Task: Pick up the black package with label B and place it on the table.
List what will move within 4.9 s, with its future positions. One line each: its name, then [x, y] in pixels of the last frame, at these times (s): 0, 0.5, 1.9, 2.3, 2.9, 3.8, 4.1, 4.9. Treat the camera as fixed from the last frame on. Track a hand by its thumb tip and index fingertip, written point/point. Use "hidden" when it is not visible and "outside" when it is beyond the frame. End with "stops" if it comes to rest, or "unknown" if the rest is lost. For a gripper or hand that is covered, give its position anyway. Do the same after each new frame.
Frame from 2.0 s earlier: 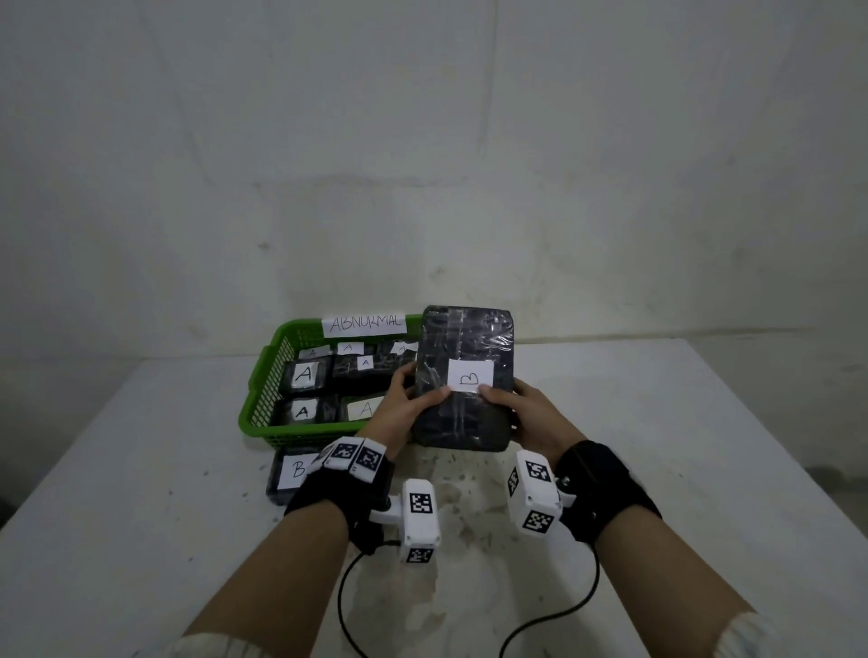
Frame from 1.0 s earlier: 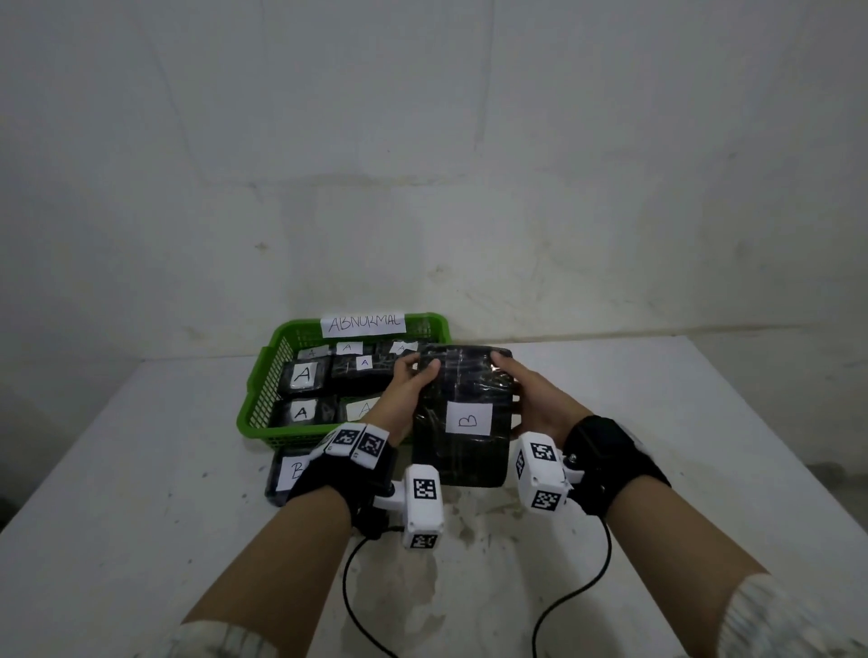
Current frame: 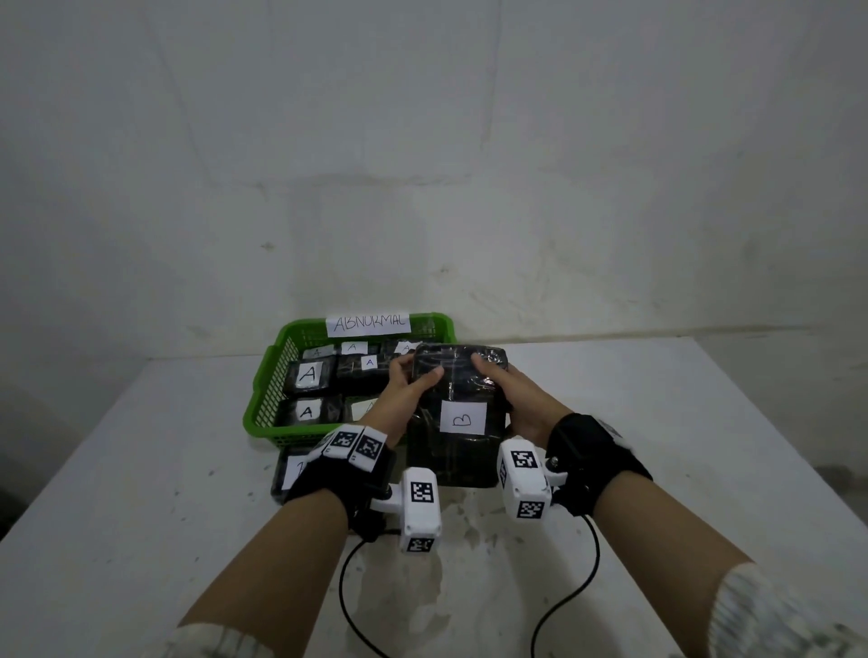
black plastic-wrapped package labeled B: [457, 415] [451, 405] [462, 395] [461, 377] [449, 384] [447, 376] [444, 387] [465, 376]
left hand: [441, 369]/[419, 356] [416, 341]/[443, 347] [448, 371]/[413, 341] [452, 385]/[425, 348] [441, 407]/[419, 359] [452, 381]/[415, 353] [446, 376]/[410, 355] [431, 351]/[416, 351]
right hand: [464, 362]/[457, 368] [468, 365]/[472, 360] [461, 383]/[484, 346] [456, 402]/[480, 358] [464, 395]/[478, 365] [460, 404]/[463, 353] [455, 411]/[461, 369] [488, 354]/[487, 330]

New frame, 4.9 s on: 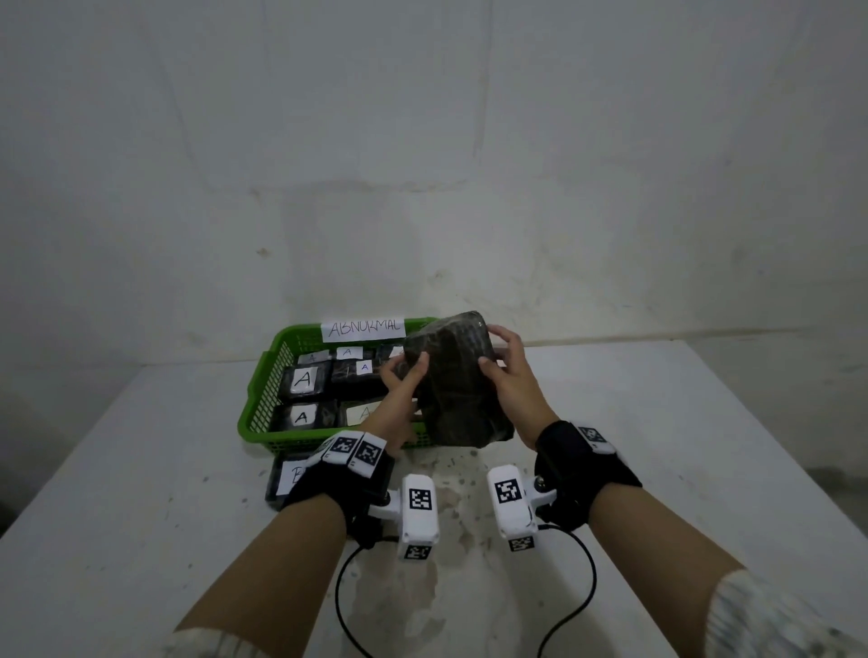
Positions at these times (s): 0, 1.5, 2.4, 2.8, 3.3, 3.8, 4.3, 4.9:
black plastic-wrapped package labeled B: [458, 380] [471, 389] [467, 388] [460, 378] [459, 353] [465, 377] [464, 387] [446, 374]
left hand: [425, 355]/[410, 355] [463, 389]/[456, 351] [463, 368]/[451, 339] [452, 379]/[443, 345] [410, 320]/[443, 322] [446, 337]/[451, 330] [464, 358]/[449, 344] [449, 375]/[448, 353]
right hand: [482, 358]/[480, 333] [469, 382]/[476, 354] [462, 364]/[457, 355] [457, 381]/[461, 362] [460, 377]/[474, 357] [486, 348]/[481, 360] [466, 365]/[465, 352] [444, 388]/[456, 346]

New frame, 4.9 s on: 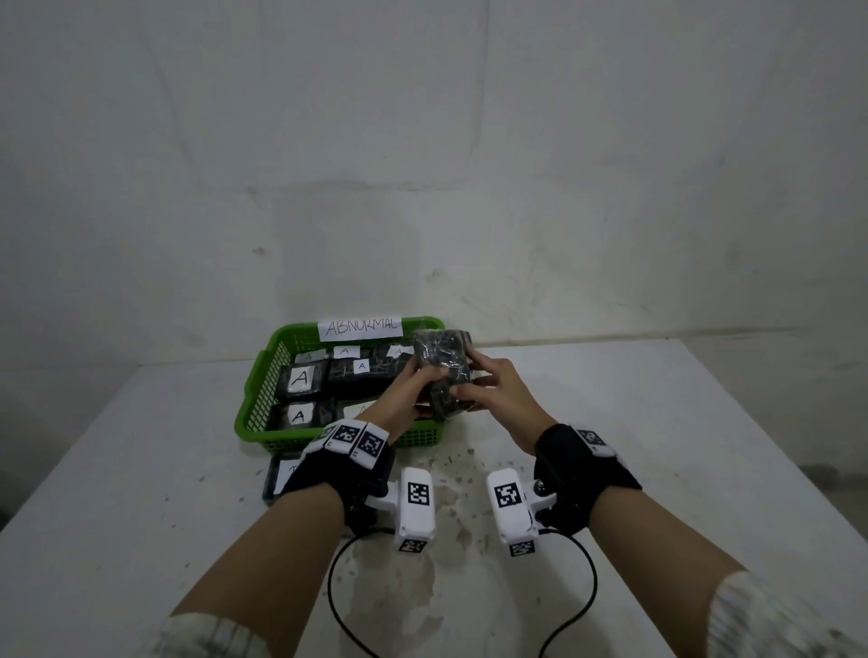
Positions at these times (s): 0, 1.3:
black plastic-wrapped package labeled B: [443, 372] [471, 440]
left hand: [446, 373]/[445, 351] [415, 431]/[404, 407]
right hand: [442, 386]/[453, 344] [524, 423]/[500, 431]

